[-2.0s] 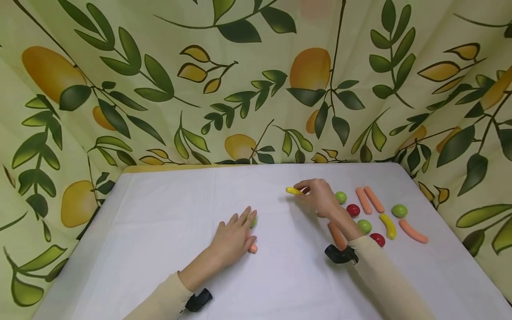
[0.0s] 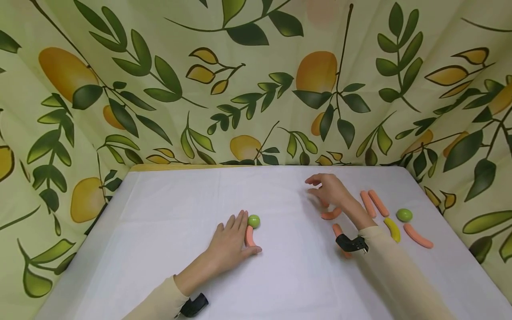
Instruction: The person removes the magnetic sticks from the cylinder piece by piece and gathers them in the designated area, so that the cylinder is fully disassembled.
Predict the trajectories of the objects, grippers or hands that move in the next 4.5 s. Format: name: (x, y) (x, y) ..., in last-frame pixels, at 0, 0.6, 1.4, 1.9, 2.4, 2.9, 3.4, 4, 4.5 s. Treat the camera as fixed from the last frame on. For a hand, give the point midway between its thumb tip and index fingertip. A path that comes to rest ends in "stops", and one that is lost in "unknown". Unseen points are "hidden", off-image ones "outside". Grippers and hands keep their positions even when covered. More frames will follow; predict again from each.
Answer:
green magnetic ball: (254, 220) (254, 220) (256, 219) (258, 223) (258, 224) (259, 223) (260, 223) (285, 213) (330, 218)
pink curved magnetic stick: (250, 237) (250, 237) (245, 230) (243, 225) (244, 222) (244, 221) (241, 220) (260, 208) (284, 208)
left hand: (256, 232) (253, 238) (247, 237) (244, 232) (243, 226) (243, 226) (242, 225) (264, 211) (287, 209)
right hand: (311, 188) (277, 207) (259, 223) (255, 227) (256, 228) (257, 228) (259, 226) (285, 216) (330, 222)

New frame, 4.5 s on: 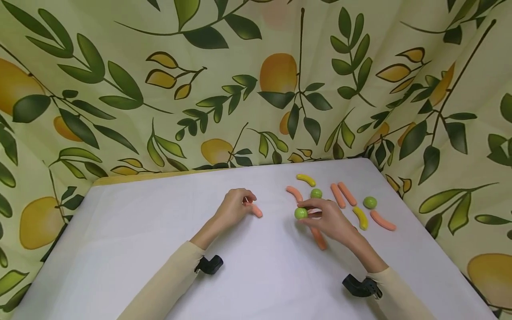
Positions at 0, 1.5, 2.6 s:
green magnetic ball: (301, 213) (333, 237) (330, 239)
pink curved magnetic stick: (255, 208) (283, 202) (279, 201)
left hand: (261, 208) (282, 202) (215, 192)
right hand: (302, 217) (334, 243) (302, 202)

